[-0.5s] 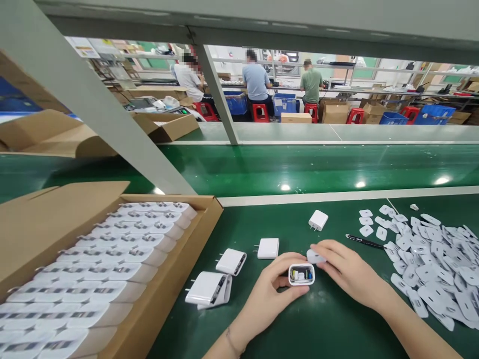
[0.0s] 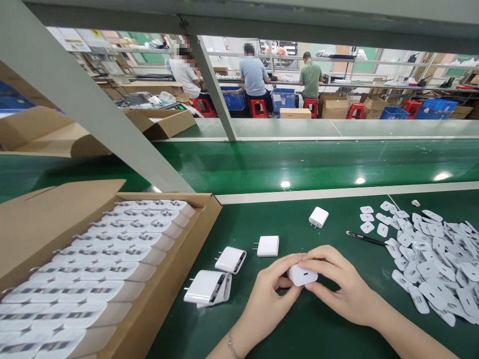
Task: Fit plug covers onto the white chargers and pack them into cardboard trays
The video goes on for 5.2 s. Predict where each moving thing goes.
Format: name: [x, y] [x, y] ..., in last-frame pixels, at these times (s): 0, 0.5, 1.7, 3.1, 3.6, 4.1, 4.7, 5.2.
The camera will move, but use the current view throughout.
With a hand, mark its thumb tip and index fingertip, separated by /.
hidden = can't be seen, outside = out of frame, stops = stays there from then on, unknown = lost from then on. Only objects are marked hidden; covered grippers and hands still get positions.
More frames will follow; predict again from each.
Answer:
white charger: [302, 276] [301, 276] [276, 349] hidden hidden hidden hidden hidden
white charger: [319, 216] [319, 216] [319, 216] [310, 220] outside [322, 289] [300, 272] [297, 263]
white plug cover: [304, 274] [301, 279] outside hidden hidden hidden hidden hidden
white plug cover: hidden hidden hidden hidden hidden hidden [356, 228] [334, 237]
left hand: [302, 284]/[310, 259] [301, 277]/[308, 258] outside/[266, 316] unknown
right hand: [310, 284]/[294, 267] [309, 272]/[299, 250] [326, 273]/[319, 245] [319, 228]/[305, 209] [300, 356]/[279, 340] [376, 235]/[368, 235] [355, 223]/[356, 226] [336, 226]/[322, 228]

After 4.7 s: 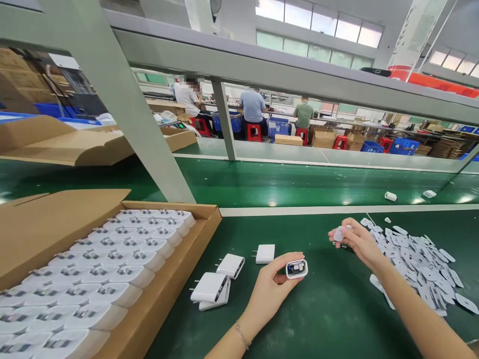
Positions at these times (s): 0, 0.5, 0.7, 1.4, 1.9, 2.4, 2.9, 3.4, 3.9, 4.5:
white charger: [296, 268] [293, 262] [295, 259] [305, 271] [302, 262] [300, 263] [300, 264] [304, 257] [304, 268] [311, 269]
white plug cover: [340, 233] [323, 241] [317, 243] [305, 272] [302, 267] [299, 265] [300, 267] [305, 262] [305, 273] [311, 271]
left hand: [302, 277]/[304, 258] [299, 270]/[299, 254] [300, 268]/[300, 253] [306, 273]/[312, 263] [301, 268]/[304, 253] [301, 264]/[303, 253] [299, 262]/[301, 254] [301, 265]/[295, 249] [312, 279]/[301, 272] [314, 278]/[302, 272]
right hand: [339, 229]/[340, 233] [325, 232]/[313, 235] [319, 244]/[308, 236] [305, 281]/[290, 264] [306, 262]/[297, 247] [308, 268]/[295, 259] [307, 265]/[299, 252] [308, 258]/[298, 245] [307, 266]/[294, 256] [312, 255]/[302, 264]

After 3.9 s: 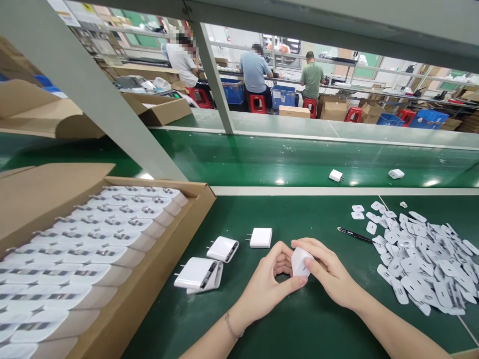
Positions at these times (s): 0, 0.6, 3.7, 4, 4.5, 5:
white charger: [396, 174] [396, 174] outside [341, 291] [307, 263] [285, 250]
left hand: [310, 276]/[297, 265] [313, 274]/[299, 263] [302, 327]/[299, 265] [338, 308]/[330, 261] [308, 270]/[310, 253] [297, 257]/[293, 249]
right hand: [305, 260]/[290, 246] [311, 248]/[299, 256] [322, 332]/[291, 306] [345, 290]/[323, 276] [354, 217]/[345, 209] [360, 214]/[356, 215]

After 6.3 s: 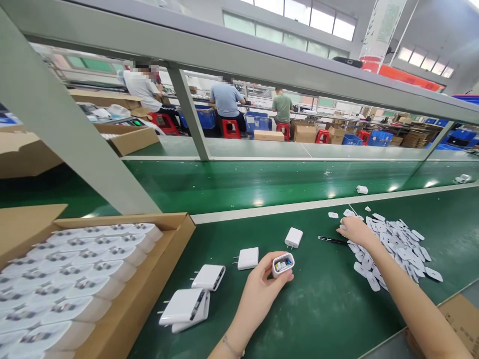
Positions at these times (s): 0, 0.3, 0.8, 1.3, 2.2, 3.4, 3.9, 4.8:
white charger: [283, 264] [285, 267] [284, 267] [292, 271] [290, 268] [296, 260] [293, 258] [290, 257]
white plug cover: hidden [333, 235] [290, 263] [294, 270] [291, 269] [297, 261] [294, 259] [290, 256]
left hand: [291, 269]/[290, 259] [293, 273]/[293, 260] [291, 274]/[292, 255] [294, 277]/[302, 255] [290, 272]/[298, 252] [289, 260]/[292, 252] [287, 258]/[289, 251] [287, 260]/[289, 246]
right hand: [338, 228]/[341, 229] [330, 234]/[323, 230] [292, 269]/[279, 256] [296, 277]/[280, 265] [295, 259]/[285, 254] [307, 245]/[288, 245] [301, 249]/[288, 245] [302, 252]/[290, 248]

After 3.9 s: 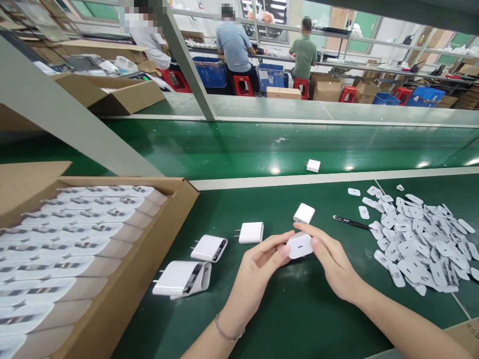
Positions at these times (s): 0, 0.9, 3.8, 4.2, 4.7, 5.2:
white charger: [313, 166] [313, 166] [307, 266] [321, 283] [298, 301] [277, 277]
left hand: [291, 245]/[295, 235] [291, 249]/[295, 229] [214, 309]/[217, 269] [327, 291]/[327, 268] [296, 293]/[303, 277] [281, 278]/[283, 261]
right hand: [311, 237]/[294, 227] [311, 241]/[296, 233] [299, 284]/[293, 237] [362, 218]/[357, 210] [355, 213]/[358, 207] [335, 215]/[327, 211]

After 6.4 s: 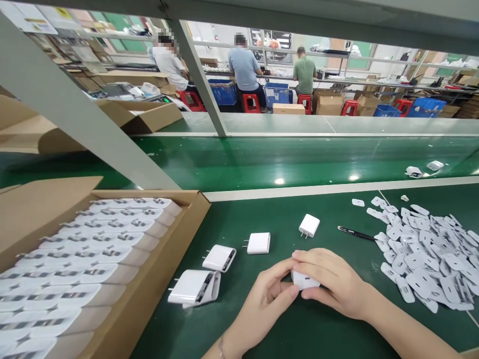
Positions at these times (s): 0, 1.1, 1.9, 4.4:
white charger: [305, 280] [298, 270] [302, 264] hidden
white plug cover: [306, 279] [299, 273] [303, 267] hidden
left hand: [302, 283]/[310, 264] [296, 275]/[305, 258] [294, 266]/[290, 236] unknown
right hand: [304, 294]/[292, 269] [305, 265]/[294, 251] [306, 270]/[298, 244] [321, 234]/[301, 236]

